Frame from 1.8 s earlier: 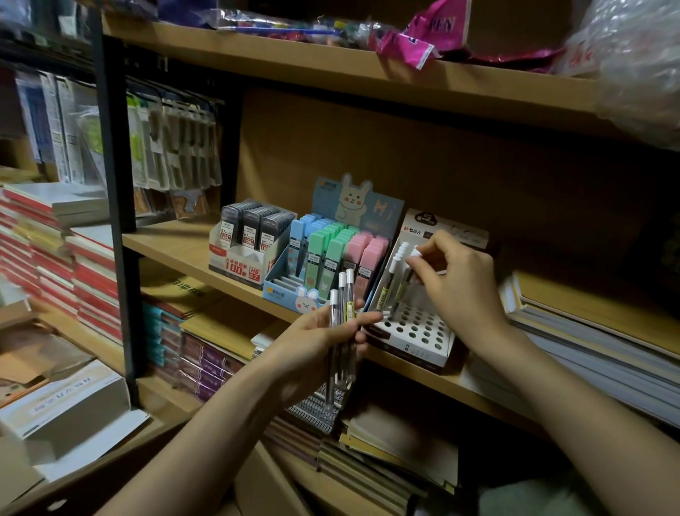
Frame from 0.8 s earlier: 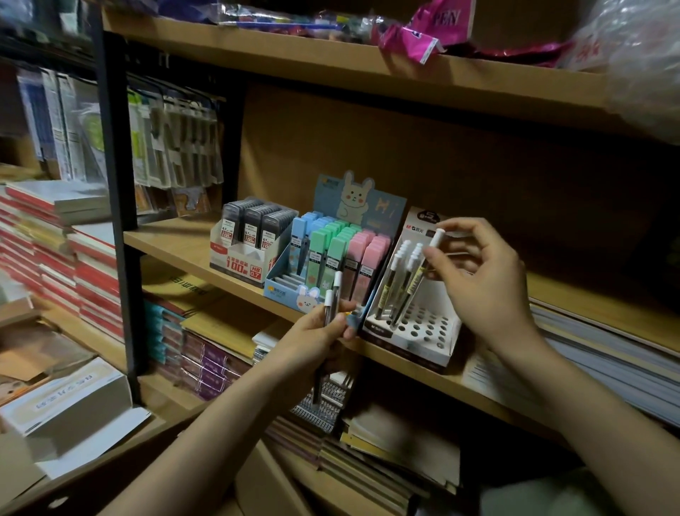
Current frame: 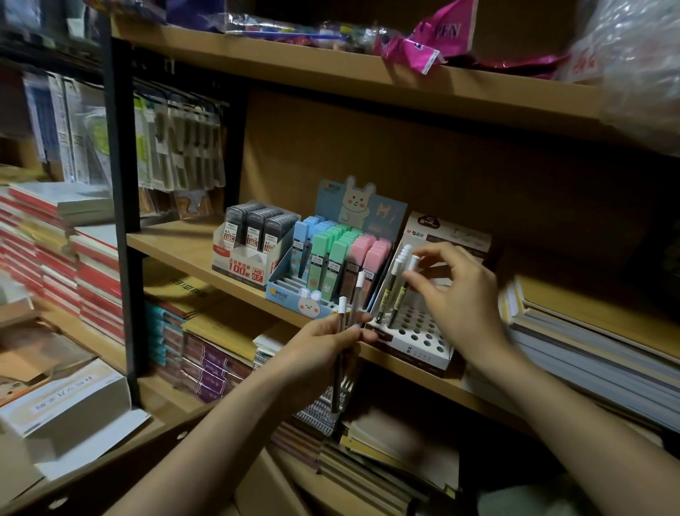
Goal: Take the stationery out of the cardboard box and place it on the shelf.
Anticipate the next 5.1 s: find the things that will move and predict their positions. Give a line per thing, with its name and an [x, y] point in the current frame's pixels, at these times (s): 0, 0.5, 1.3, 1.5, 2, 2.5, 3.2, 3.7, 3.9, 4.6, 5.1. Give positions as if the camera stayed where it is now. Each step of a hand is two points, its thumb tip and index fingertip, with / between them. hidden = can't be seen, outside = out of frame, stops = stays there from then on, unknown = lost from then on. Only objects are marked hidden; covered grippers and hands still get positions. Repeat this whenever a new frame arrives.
bunch of white-capped pens: [344, 338] [355, 343] [361, 337] [362, 329] [366, 323] [378, 319] [436, 272] [428, 278] [423, 277] [419, 291] hidden
white-capped pen: [355, 303] [376, 306] [433, 272] [430, 274] [423, 273] [423, 274] [422, 276] [422, 276] hidden hidden hidden
left hand: [361, 327]/[376, 318] [384, 330]/[393, 314] [376, 325]/[391, 315] [374, 322]/[388, 309] [369, 325]/[384, 305] [386, 333]/[397, 315] [408, 360]/[404, 320] [415, 374]/[410, 327] [413, 375]/[409, 328] [397, 379]/[400, 329] outside
right hand: [407, 274]/[410, 253] [393, 279]/[403, 256] [435, 255]/[442, 238] [434, 257]/[442, 240] [429, 241]/[432, 232] [426, 247]/[426, 238] [446, 254]/[442, 237] [440, 257]/[434, 241] [434, 251]/[430, 231] [426, 270]/[429, 255] outside

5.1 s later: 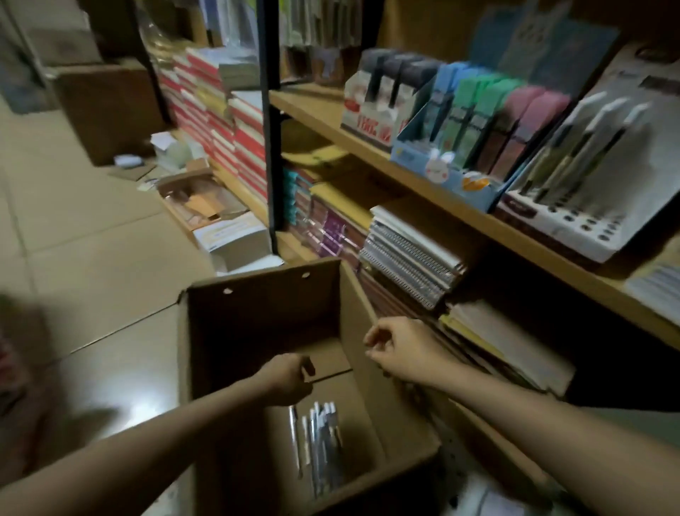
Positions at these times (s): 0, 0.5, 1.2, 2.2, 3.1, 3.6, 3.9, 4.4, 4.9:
bunch of white-capped pens: [314, 442] [314, 442] [320, 420] [303, 372] [464, 194] [519, 175] [512, 171] [505, 179] [503, 174]
white-capped pen: hidden hidden hidden [341, 358] [560, 152] [615, 124] outside [632, 127] [615, 142]
white-capped pen: hidden hidden hidden [337, 370] [528, 176] [571, 158] [548, 155] [542, 168] [543, 159]
left hand: [312, 382]/[314, 369] [300, 437]/[285, 427] [318, 421]/[313, 412] [309, 362]/[312, 351] [509, 188]/[514, 213] [562, 184]/[566, 204] [539, 176]/[549, 191] [529, 186]/[531, 198] [535, 183]/[530, 202]
right hand: [368, 350]/[363, 346] [333, 426]/[339, 422] [325, 418]/[334, 407] [332, 357]/[334, 356] [537, 156]/[530, 153] [629, 88]/[670, 46] outside [646, 100]/outside [635, 103]/[638, 110]

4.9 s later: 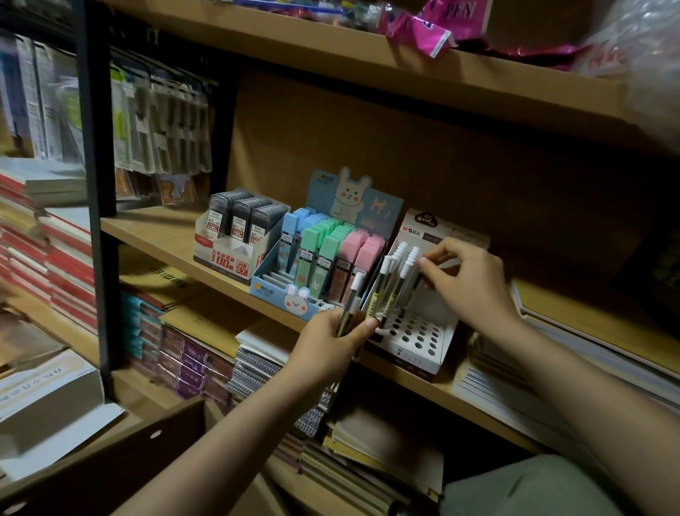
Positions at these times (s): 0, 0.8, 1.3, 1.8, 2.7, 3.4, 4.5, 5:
bunch of white-capped pens: [348, 315] [345, 328] [346, 319] [350, 322] [360, 325] [353, 315] [382, 313] [425, 292]
white-capped pen: [375, 298] [422, 267] [421, 287] [413, 290] hidden hidden hidden hidden
white-capped pen: hidden hidden hidden hidden [397, 295] [419, 289] hidden hidden
left hand: [373, 319]/[374, 333] [374, 313]/[385, 301] [361, 319]/[375, 306] [362, 326]/[374, 305] [384, 330]/[395, 328] [357, 312]/[377, 321] [389, 329]/[401, 322] [387, 375]/[399, 327]
right hand: [420, 257]/[423, 261] [426, 251]/[437, 220] [427, 273]/[437, 250] [421, 262]/[422, 265] [410, 267]/[417, 244] [429, 272]/[436, 245] [394, 288]/[402, 255] [442, 267]/[453, 250]

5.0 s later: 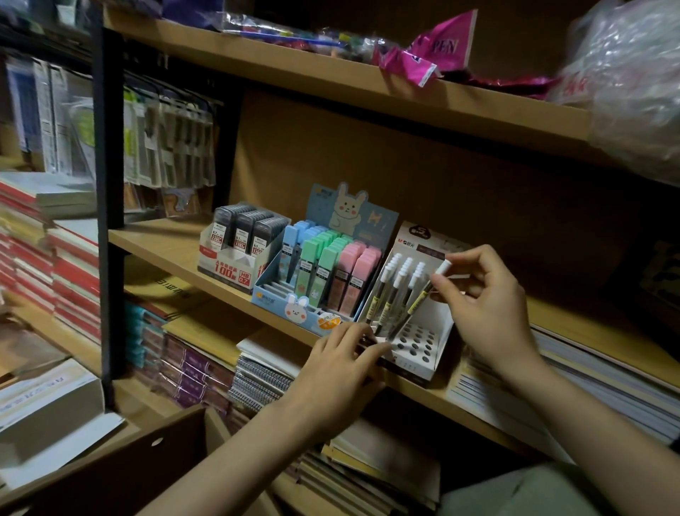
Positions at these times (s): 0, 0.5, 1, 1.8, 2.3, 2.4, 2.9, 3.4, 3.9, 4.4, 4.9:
bunch of white-capped pens: [419, 300] [410, 302] [402, 306] hidden hidden hidden hidden hidden hidden hidden hidden
bunch of white-capped pens: hidden hidden hidden outside outside outside outside outside [311, 380] [374, 369] [351, 341]
white-capped pen: hidden hidden hidden hidden hidden hidden hidden outside [381, 363] [415, 310] [444, 277]
left hand: [384, 381]/[395, 334] [380, 379]/[387, 336] [378, 376]/[389, 333] [245, 503]/[246, 493] outside outside outside [182, 510]/[184, 495] [325, 365]/[343, 358] [392, 359]/[408, 354] [362, 332]/[379, 321]
right hand: [434, 276]/[444, 260] [421, 282]/[429, 267] [406, 284]/[418, 275] [289, 469]/[291, 467] outside outside outside [193, 506]/[197, 495] [366, 345]/[377, 288] [398, 299]/[420, 263] [448, 257]/[460, 239]

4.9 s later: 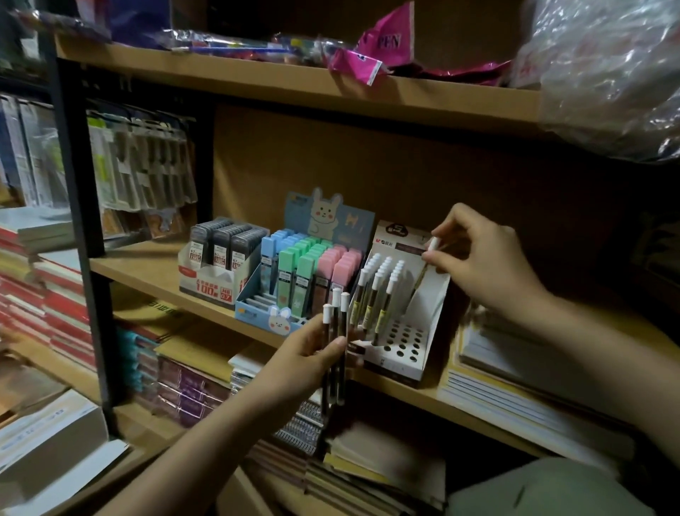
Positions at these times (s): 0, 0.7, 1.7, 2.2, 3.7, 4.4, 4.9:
bunch of white-capped pens: [335, 349] [337, 354] [352, 351] [334, 340] [336, 346] [349, 354] [339, 337]
white-capped pen: [420, 276] [408, 287] hidden hidden hidden hidden hidden
white-capped pen: hidden hidden [368, 340] [413, 281] [405, 292] hidden hidden
white-capped pen: hidden hidden hidden hidden hidden [363, 321] [408, 277]
left hand: [343, 339]/[359, 326] [345, 339]/[359, 325] [369, 344]/[375, 324] [346, 328]/[365, 321] [347, 344]/[364, 328] [366, 342]/[381, 330] [353, 328]/[368, 326]
right hand: [422, 255]/[432, 235] [412, 255]/[417, 249] [361, 306]/[365, 280] [419, 257]/[415, 235] [407, 271]/[410, 263] [359, 292]/[365, 265] [409, 252]/[407, 226]

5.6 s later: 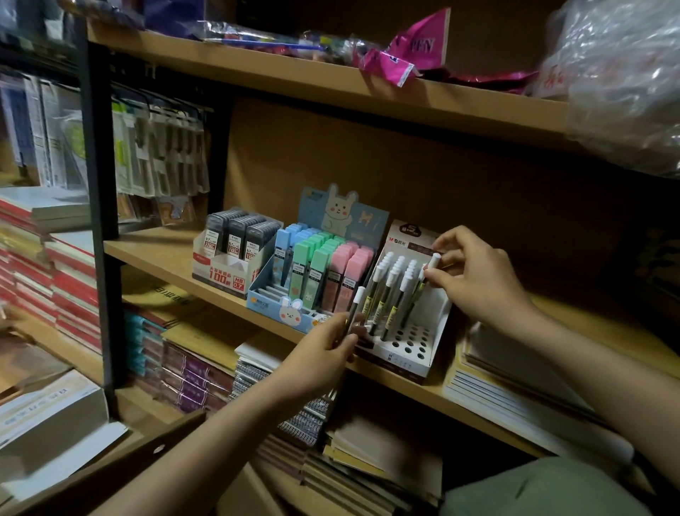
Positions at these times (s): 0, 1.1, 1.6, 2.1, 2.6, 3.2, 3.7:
bunch of white-capped pens: [346, 332] [395, 307] [413, 297] [410, 299] hidden hidden hidden
left hand: [357, 334]/[373, 317] [386, 349]/[392, 330] [388, 387]/[388, 334] [385, 387]/[386, 331] [387, 360]/[390, 305] [417, 315]/[415, 251] [388, 264]/[384, 217]
right hand: [422, 270]/[429, 248] [396, 279]/[401, 258] [419, 272]/[427, 260] [414, 269]/[419, 267] [443, 248]/[437, 234] [407, 276]/[396, 246] [408, 239]/[388, 219]

